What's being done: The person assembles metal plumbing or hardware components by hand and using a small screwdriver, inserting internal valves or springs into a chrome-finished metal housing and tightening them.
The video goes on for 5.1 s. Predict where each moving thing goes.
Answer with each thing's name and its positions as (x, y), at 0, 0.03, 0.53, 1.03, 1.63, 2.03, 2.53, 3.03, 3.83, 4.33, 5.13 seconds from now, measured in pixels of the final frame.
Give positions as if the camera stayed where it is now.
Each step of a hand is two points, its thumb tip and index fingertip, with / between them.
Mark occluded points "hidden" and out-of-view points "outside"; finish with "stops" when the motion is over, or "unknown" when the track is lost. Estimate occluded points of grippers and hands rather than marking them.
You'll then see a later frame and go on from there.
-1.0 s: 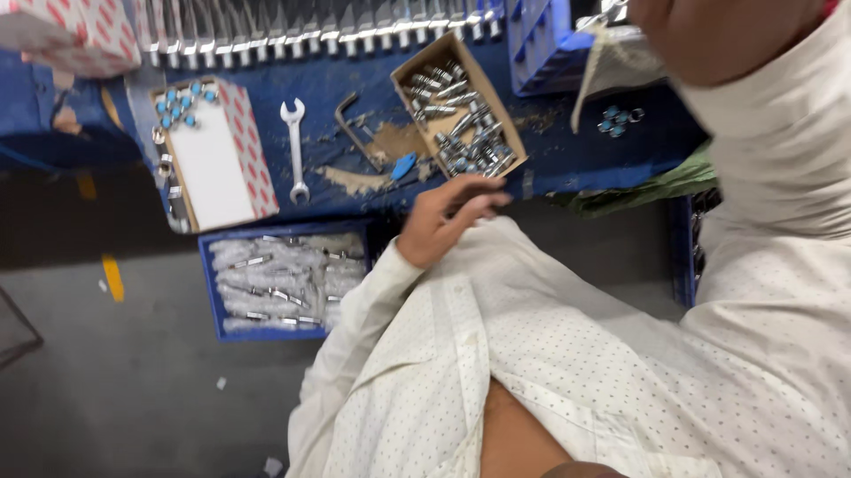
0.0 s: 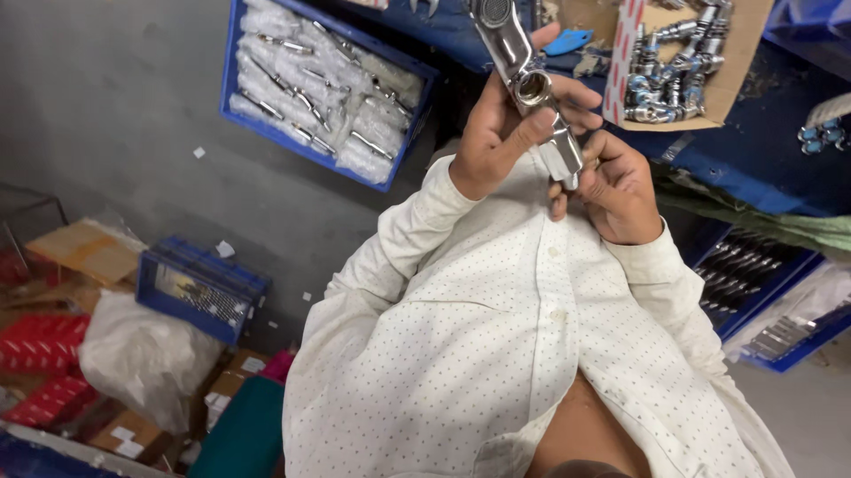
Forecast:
chrome faucet body: (531, 86) (526, 86) (502, 89) (470, 77) (497, 75) (509, 72) (520, 76) (518, 64) (503, 89) stops
blue-handled screwdriver: (564, 44) (564, 44) (586, 32) (582, 77) (576, 152) (572, 137) (590, 131) (612, 136) (567, 163) (569, 165) (561, 162)
left hand: (546, 116)/(546, 32) (542, 114)/(544, 32) (520, 104)/(514, 41) (488, 96)/(495, 60) (532, 128)/(515, 85) (536, 117)/(509, 93) (539, 124)/(512, 70) (540, 111)/(520, 70) (520, 106)/(523, 80) (530, 113)/(515, 81) (520, 108)/(520, 87)
right hand: (587, 173)/(584, 167) (582, 175)/(583, 169) (607, 63)/(596, 48) unknown

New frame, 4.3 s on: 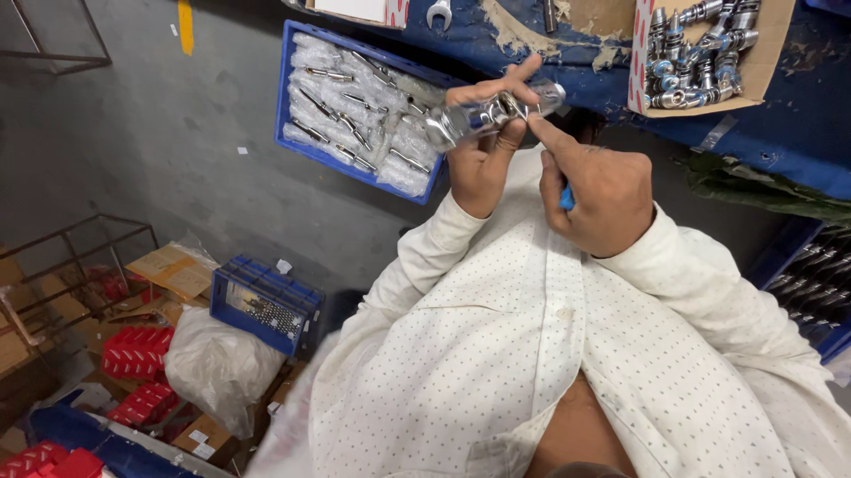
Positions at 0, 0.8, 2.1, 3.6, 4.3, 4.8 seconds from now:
chrome faucet body: (496, 112) (496, 106) (497, 113) (490, 111) (496, 102) (513, 100)
blue-handled screwdriver: (555, 170) (551, 166) (555, 178) (545, 173) (596, 133) (560, 149)
left hand: (523, 124)/(506, 96) (515, 121)/(516, 101) (529, 128)/(517, 99) (522, 118)/(512, 99) (488, 94)/(507, 56) (531, 114)/(536, 72)
right hand: (549, 154)/(537, 114) (547, 152)/(526, 105) (551, 167)/(536, 123) (546, 168)/(529, 116) (581, 127)/(575, 91) (551, 132)/(544, 100)

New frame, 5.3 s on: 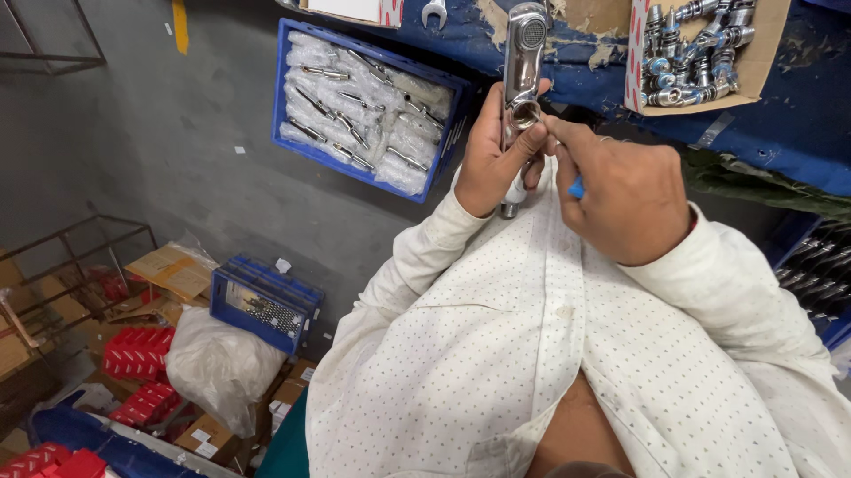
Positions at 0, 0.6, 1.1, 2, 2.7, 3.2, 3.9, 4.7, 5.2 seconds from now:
chrome faucet body: (523, 106) (517, 110) (508, 107) (509, 107) (513, 110) (514, 110) (516, 121) (490, 117) (487, 119)
blue-handled screwdriver: (562, 163) (553, 167) (549, 156) (550, 153) (554, 154) (546, 169) (555, 169) (518, 163) (529, 160)
left hand: (542, 125)/(546, 85) (535, 128)/(539, 88) (525, 117)/(526, 84) (527, 118)/(530, 86) (531, 125)/(530, 91) (535, 129)/(523, 101) (536, 140)/(522, 113) (503, 131)/(509, 93) (503, 134)/(505, 94)
right hand: (562, 153)/(551, 119) (559, 155)/(544, 116) (560, 164)/(535, 107) (562, 157)/(533, 108) (557, 149)/(541, 121) (558, 172)/(546, 118) (559, 166)/(542, 137) (519, 164)/(521, 140) (522, 153)/(527, 142)

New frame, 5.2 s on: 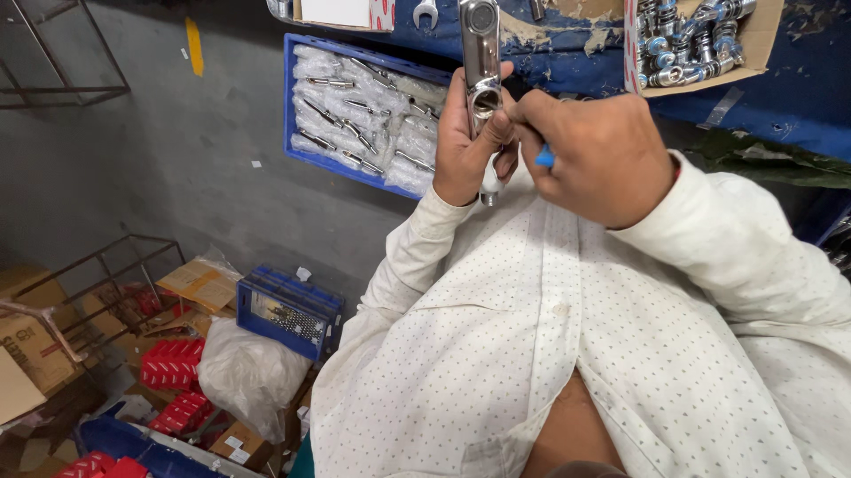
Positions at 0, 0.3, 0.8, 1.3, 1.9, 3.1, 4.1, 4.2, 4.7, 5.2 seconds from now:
blue-handled screwdriver: (529, 139) (530, 142) (519, 149) (531, 144) (525, 146) (519, 154) (527, 148) (533, 142) (531, 149) (527, 151)
right hand: (522, 132)/(526, 120) (519, 129)/(520, 120) (512, 128)/(515, 119) (521, 131)/(519, 120) (517, 130)/(515, 123) (524, 158)/(520, 116) (528, 142)/(521, 115) (532, 133)/(526, 115) (528, 129)/(526, 115) (534, 156)/(520, 115)

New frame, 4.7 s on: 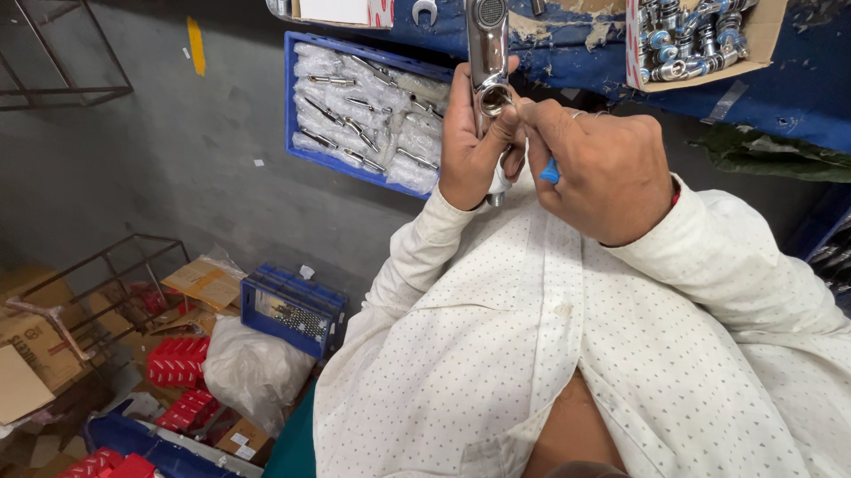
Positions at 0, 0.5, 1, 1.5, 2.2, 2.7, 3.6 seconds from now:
chrome faucet body: (493, 97) (494, 96) (495, 99) (498, 101) (502, 99) (495, 106) (491, 118)
left hand: (513, 107)/(508, 59) (512, 106)/(508, 59) (513, 108)/(510, 62) (517, 112)/(514, 69) (521, 113)/(508, 87) (517, 122)/(510, 73) (515, 131)/(512, 82)
right hand: (531, 128)/(529, 115) (538, 156)/(523, 115) (536, 131)/(528, 115) (538, 148)/(531, 117) (545, 152)/(536, 120) (540, 153)/(531, 128) (539, 152)/(531, 135)

